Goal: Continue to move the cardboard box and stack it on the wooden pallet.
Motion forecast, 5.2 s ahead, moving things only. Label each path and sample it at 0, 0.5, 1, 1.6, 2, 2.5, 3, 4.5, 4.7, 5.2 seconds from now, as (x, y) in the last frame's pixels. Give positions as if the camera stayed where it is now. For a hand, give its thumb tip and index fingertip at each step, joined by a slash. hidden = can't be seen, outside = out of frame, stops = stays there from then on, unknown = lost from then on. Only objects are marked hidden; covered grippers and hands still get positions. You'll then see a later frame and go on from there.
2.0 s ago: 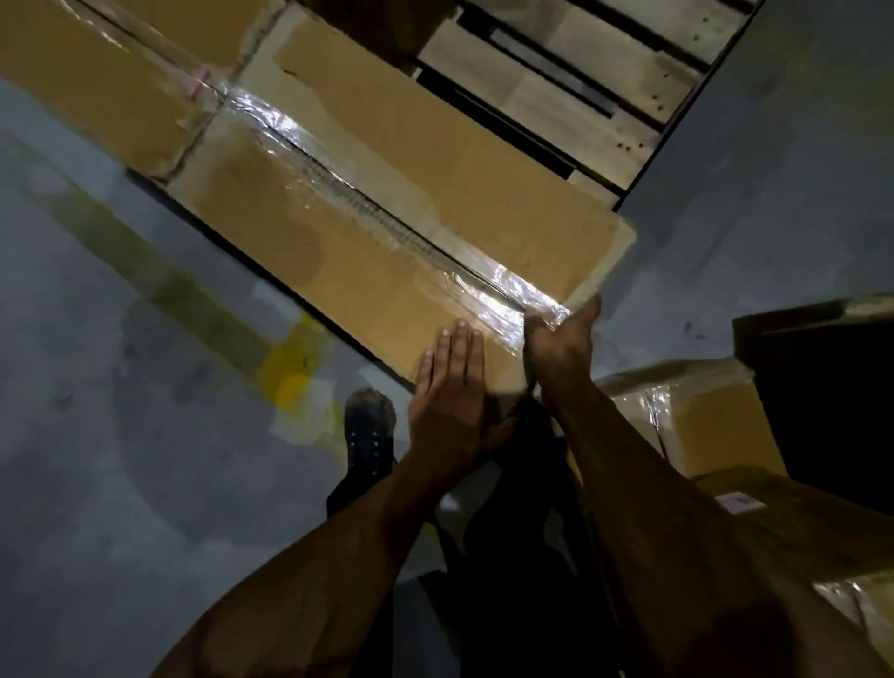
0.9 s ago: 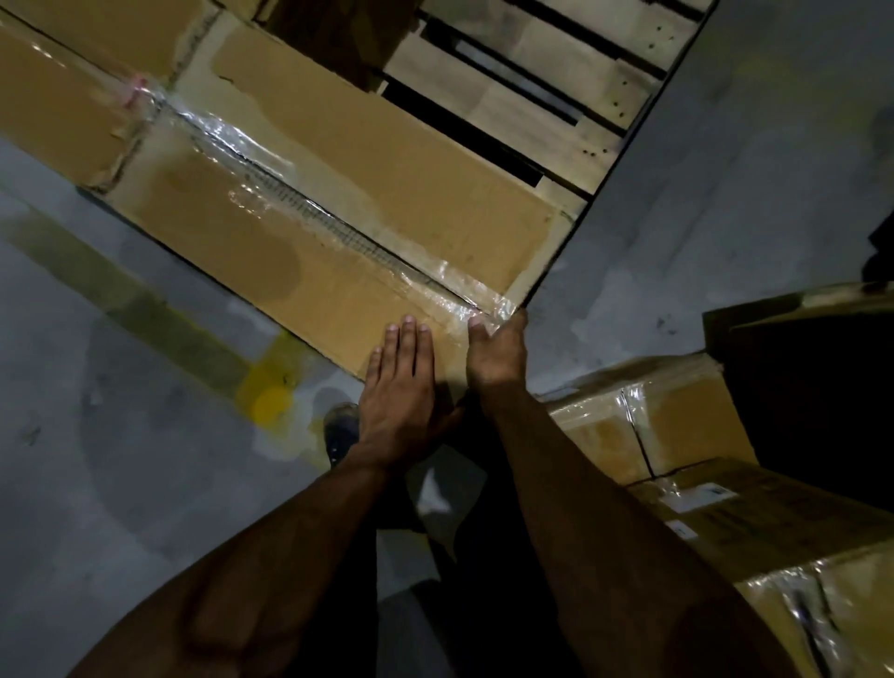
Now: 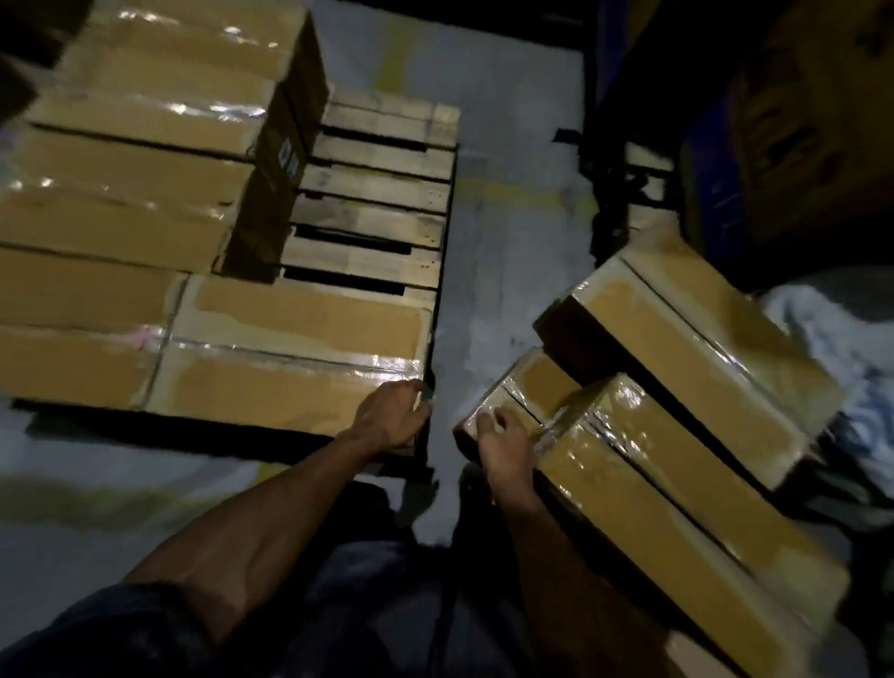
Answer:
left hand: (429, 401)/(416, 396) (463, 489)/(459, 469) outside outside outside outside outside outside outside outside
right hand: (479, 411)/(492, 408) (529, 573)/(549, 575) outside outside outside outside outside outside outside outside

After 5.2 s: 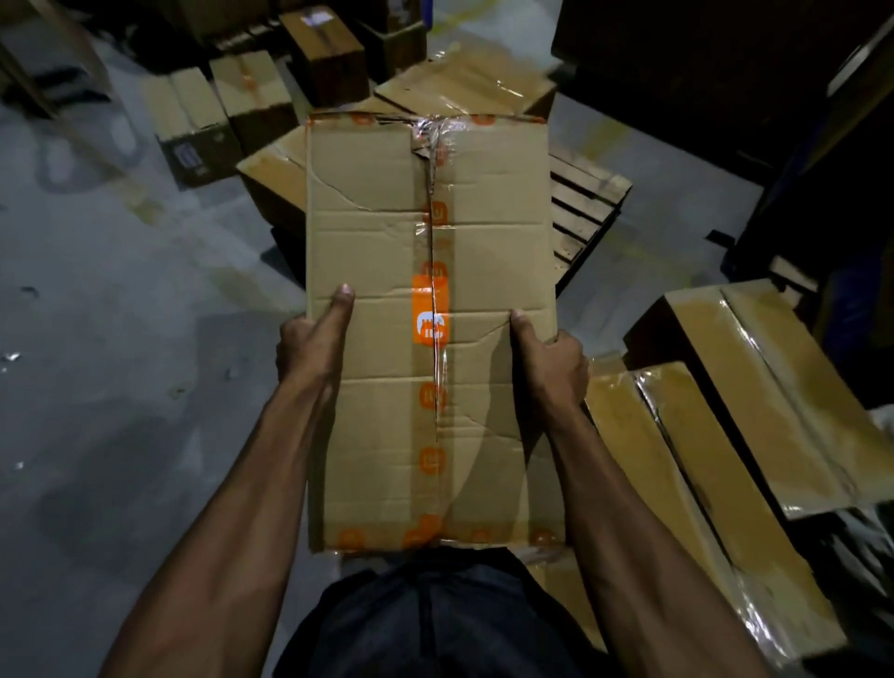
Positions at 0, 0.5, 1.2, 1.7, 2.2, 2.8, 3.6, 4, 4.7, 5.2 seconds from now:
cardboard box with orange-logo tape: (433, 324) (508, 185) (541, 64) (550, 77) (550, 95) (619, 37) (619, 27) (582, 44) (565, 125) (530, 193)
left hand: (342, 280)/(331, 311) (445, 129)/(427, 155) (491, 15)/(466, 66) (504, 22)/(479, 77) (516, 59)/(488, 104) outside/(562, 39) outside/(559, 34) (549, 7)/(528, 58) (545, 111)/(526, 140) (514, 194)/(494, 213)
right hand: (523, 304)/(532, 336) (590, 167)/(594, 211) (622, 31)/(626, 76) (620, 38)/(630, 80) (604, 46)/(607, 78) outside/(671, 30) outside/(672, 18) outside/(631, 27) (582, 81)/(588, 100) (549, 159)/(556, 170)

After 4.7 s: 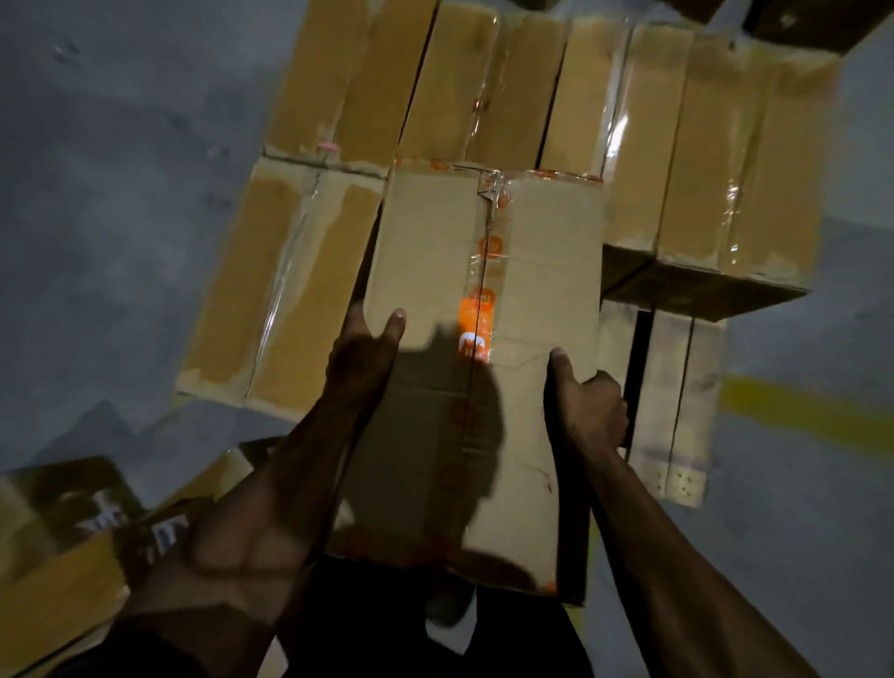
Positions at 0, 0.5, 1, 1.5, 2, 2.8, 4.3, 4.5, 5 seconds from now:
cardboard box with orange-logo tape: (475, 352) (453, 348) (447, 338) (449, 335) (450, 324) (447, 297) (448, 283) (448, 286) (437, 300)
left hand: (404, 302)/(367, 296) (387, 324)/(354, 311) (379, 319)/(339, 301) (382, 332)/(357, 317) (354, 382)/(346, 346) (334, 448)/(316, 389) (306, 424)/(320, 387) (306, 424)/(320, 387) (327, 444)/(324, 425)
right hand: (568, 344)/(585, 375) (493, 351)/(516, 371) (471, 349)/(492, 364) (468, 341)/(496, 357) (416, 419)/(449, 392) (407, 473)/(432, 424) (408, 451)/(431, 406) (409, 451)/(432, 405) (404, 472)/(416, 459)

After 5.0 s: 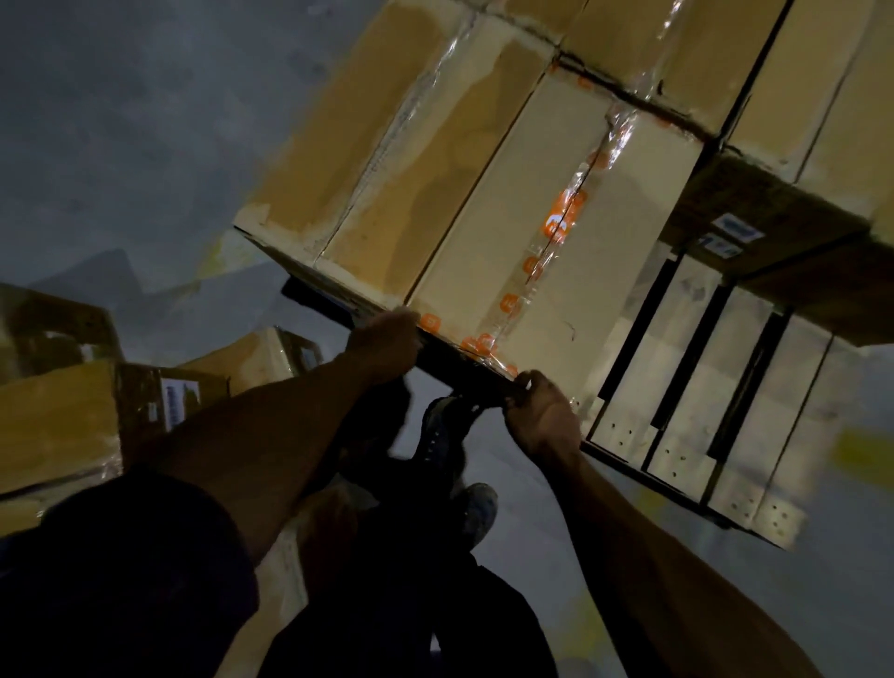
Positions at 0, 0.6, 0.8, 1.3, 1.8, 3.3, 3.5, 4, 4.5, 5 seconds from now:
left hand: (411, 340)/(408, 320) (441, 376)/(423, 363) (420, 340)/(402, 319) (361, 392)/(326, 365) outside outside outside outside outside unknown
right hand: (507, 398)/(520, 388) (580, 461)/(605, 427) (585, 390)/(612, 357) (504, 339)/(517, 293) outside/(463, 576) (198, 625)/(207, 573) (196, 630)/(203, 582) outside outside outside

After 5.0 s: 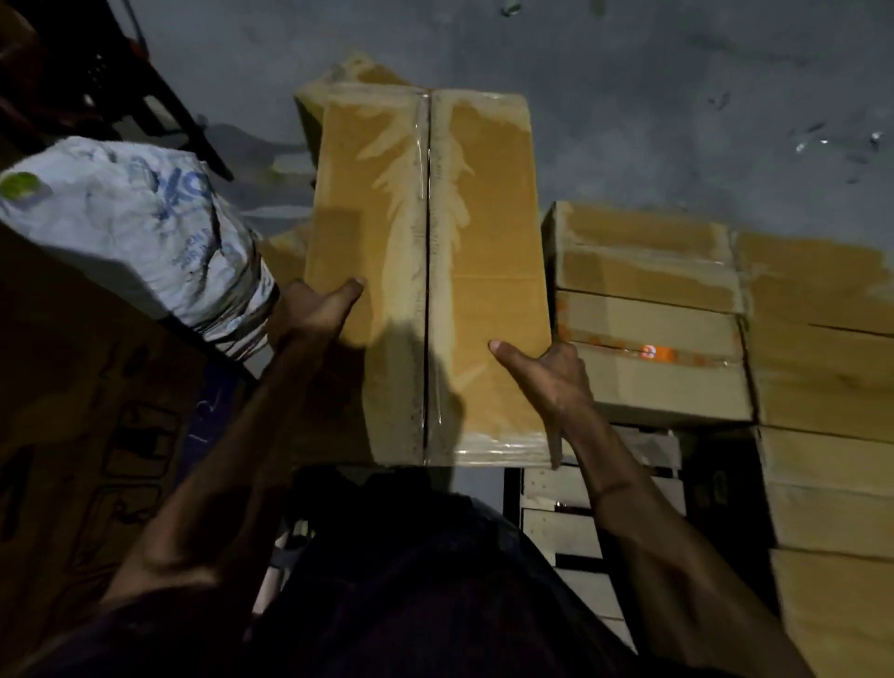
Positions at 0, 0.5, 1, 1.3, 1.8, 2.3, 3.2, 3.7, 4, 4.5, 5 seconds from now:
brown cardboard box with pale patches along its seam: (427, 273) (667, 439) (821, 547) (828, 513) (772, 504) (695, 502) (662, 478) (654, 472) (651, 471) (646, 467) (631, 467)
left hand: (364, 268)/(327, 285) (585, 381)/(522, 369) (725, 439)/(657, 432) (761, 424)/(702, 397) (733, 432)/(689, 405) (670, 443)/(656, 415) (628, 437)/(628, 405) (613, 435)/(630, 398) (609, 435)/(628, 405) (541, 431)/(584, 404) (527, 411)/(581, 407)
right hand: (496, 344)/(515, 345) (684, 534)/(682, 529) (798, 652)/(784, 656) (787, 616)/(774, 630) (724, 582)/(696, 608) (647, 563)/(630, 579) (600, 518)/(600, 536) (592, 510)/(602, 534) (594, 509)/(621, 540) (528, 471)/(569, 515) (526, 491)/(568, 512)

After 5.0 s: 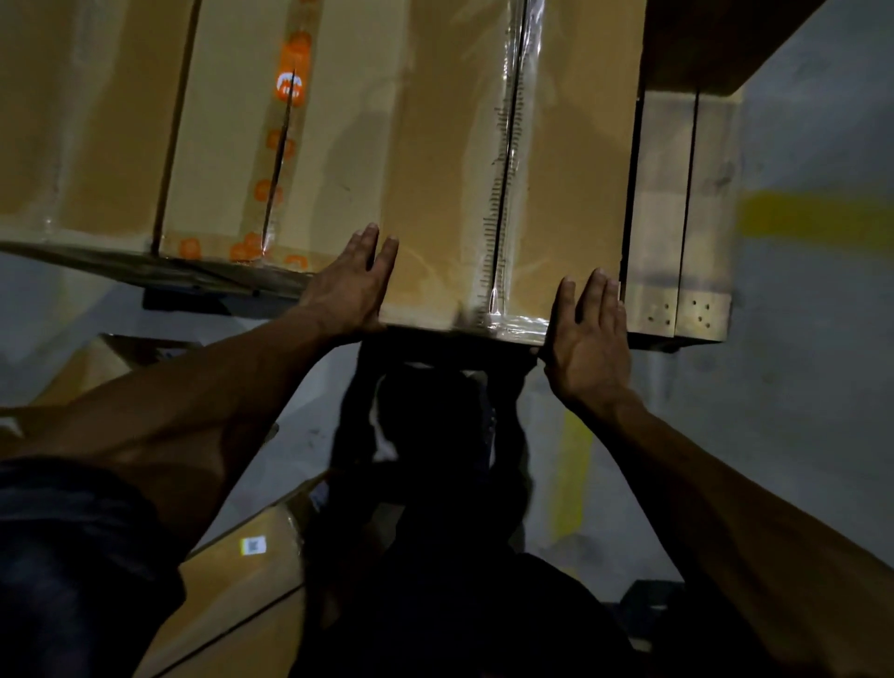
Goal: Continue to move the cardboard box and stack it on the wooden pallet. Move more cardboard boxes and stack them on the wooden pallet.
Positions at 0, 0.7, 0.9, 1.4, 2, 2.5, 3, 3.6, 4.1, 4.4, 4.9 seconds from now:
brown cardboard box with pale patches along its seam: (511, 147) (511, 151) (510, 148) (507, 159) (507, 164) (506, 141) (478, 104) stops
left hand: (400, 331)/(391, 229) (396, 316)/(380, 230) (391, 306)/(379, 232) (387, 293)/(378, 236) (386, 288)/(374, 239) (390, 298)/(377, 241) (519, 343)/(479, 342) outside outside outside outside
right hand: (539, 344)/(577, 275) (535, 325)/(576, 257) (533, 317)/(577, 247) (535, 312)/(577, 241) (536, 303)/(576, 235) (544, 308)/(578, 244) (714, 432)/(762, 400) outside outside outside outside

